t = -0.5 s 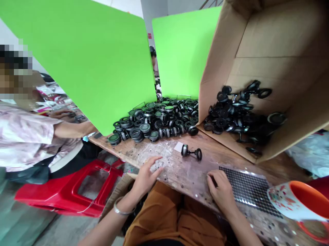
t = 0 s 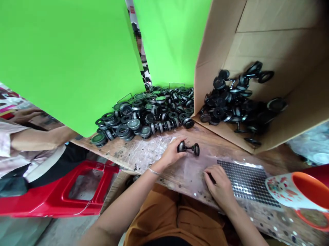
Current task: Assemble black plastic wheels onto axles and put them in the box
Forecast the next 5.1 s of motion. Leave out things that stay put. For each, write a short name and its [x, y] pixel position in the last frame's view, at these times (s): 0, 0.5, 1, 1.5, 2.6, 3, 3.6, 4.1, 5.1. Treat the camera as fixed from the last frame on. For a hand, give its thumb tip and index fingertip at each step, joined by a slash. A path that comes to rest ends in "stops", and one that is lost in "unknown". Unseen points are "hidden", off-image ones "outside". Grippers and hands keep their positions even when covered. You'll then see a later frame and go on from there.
black plastic wheel assembly with arm and ring: [189, 148] [183, 158] [185, 166] [185, 172] [182, 171] [181, 171] [182, 176] [181, 176] [179, 174]
left hand: [186, 155]/[187, 138] [178, 154]/[179, 156] [174, 160]/[176, 156] [176, 165]/[183, 166] [177, 162]/[181, 168] [178, 166]/[180, 169] [182, 175]/[182, 174] [182, 176]/[182, 175] [177, 170]/[179, 172]
right hand: [206, 174]/[204, 174] [206, 175]/[205, 172] [197, 165]/[197, 170] [195, 157]/[198, 170] [223, 169]/[222, 171] [210, 171]/[210, 173] [192, 176]/[191, 177] [191, 177]/[190, 178] [190, 178]/[185, 175]

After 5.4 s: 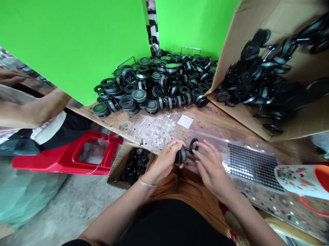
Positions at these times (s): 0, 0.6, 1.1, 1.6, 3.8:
black plastic wheel assembly with arm and ring: [187, 151] [187, 155] [173, 142] [172, 144] hidden
left hand: [184, 143]/[186, 147] [172, 138]/[185, 145] [178, 154]/[172, 137] [179, 155]/[171, 138] [141, 150]/[141, 156]
right hand: [202, 162]/[194, 153] [201, 133]/[198, 152] [167, 121]/[175, 136] [170, 124]/[172, 134] [285, 116]/[279, 112]

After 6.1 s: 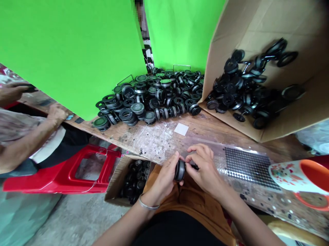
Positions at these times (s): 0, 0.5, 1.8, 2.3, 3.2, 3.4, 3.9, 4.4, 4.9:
black plastic wheel assembly with arm and ring: [185, 167] [189, 163] [186, 164] [183, 160] [193, 163] [207, 171] [189, 170] [189, 162] [182, 171]
left hand: [179, 153]/[185, 161] [181, 150]/[186, 158] [181, 152]/[184, 159] [176, 151]/[181, 157] [187, 160]/[189, 154] [201, 206]/[210, 174] [181, 153]/[184, 161] [173, 145]/[179, 153] [170, 148]/[177, 163]
right hand: [189, 161]/[188, 163] [214, 156]/[211, 154] [198, 163]/[196, 164] [196, 167]/[189, 161] [198, 158]/[199, 146] [205, 158]/[203, 154] [228, 147]/[227, 147] [228, 147]/[227, 149] [193, 171]/[192, 175]

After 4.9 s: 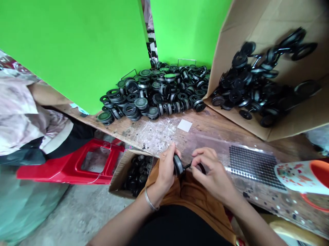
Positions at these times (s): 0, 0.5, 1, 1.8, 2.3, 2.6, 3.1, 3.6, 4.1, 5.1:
black plastic wheel assembly with arm and ring: [185, 166] [182, 164] [185, 160] [185, 161] [184, 162] [180, 158] [181, 150] [169, 150] [172, 149] hidden
left hand: [174, 143]/[180, 159] [173, 142]/[177, 156] [174, 141]/[177, 152] [173, 143]/[177, 155] [173, 144]/[177, 156] [169, 140]/[171, 150] [181, 161]/[177, 140] [171, 152]/[174, 142] [178, 153]/[174, 141] unknown
right hand: [196, 167]/[195, 170] [188, 169]/[184, 169] [232, 147]/[229, 147] [209, 156]/[208, 157] [197, 161]/[193, 158] [193, 169]/[187, 155] [181, 149]/[181, 148] [164, 147]/[165, 140] [166, 134]/[164, 127] [214, 104]/[213, 92]

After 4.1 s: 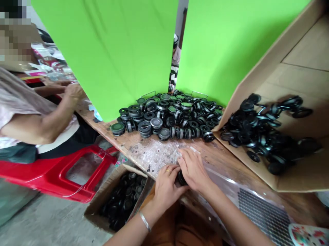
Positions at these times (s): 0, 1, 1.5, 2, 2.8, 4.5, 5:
black plastic wheel assembly with arm and ring: [227, 135] [226, 132] [207, 158] [192, 184] [191, 197] hidden [195, 199]
right hand: [179, 160]/[177, 152] [225, 139]/[225, 128] [208, 166]/[207, 159] [247, 199]/[244, 202] [244, 194]/[244, 197] [244, 195]/[241, 196] [242, 188]/[242, 189]

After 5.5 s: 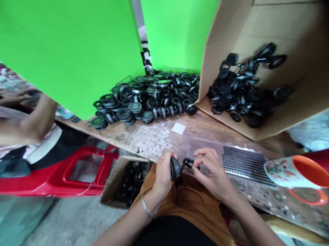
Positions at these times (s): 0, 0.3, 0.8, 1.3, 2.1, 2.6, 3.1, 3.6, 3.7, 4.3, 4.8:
black plastic wheel assembly with arm and ring: [181, 167] [182, 168] [177, 168] [182, 168] [192, 161] [188, 169] [185, 170] [184, 170] [190, 170] [186, 163] [183, 164]
right hand: [198, 166]/[196, 169] [191, 163]/[189, 165] [188, 168]/[181, 164] [194, 168]/[189, 169] [226, 154]/[226, 157] [211, 158]/[211, 160] [190, 163]/[190, 165] [195, 173]/[188, 163] [211, 162]/[207, 159] [226, 156]/[225, 159] [193, 164]/[191, 165]

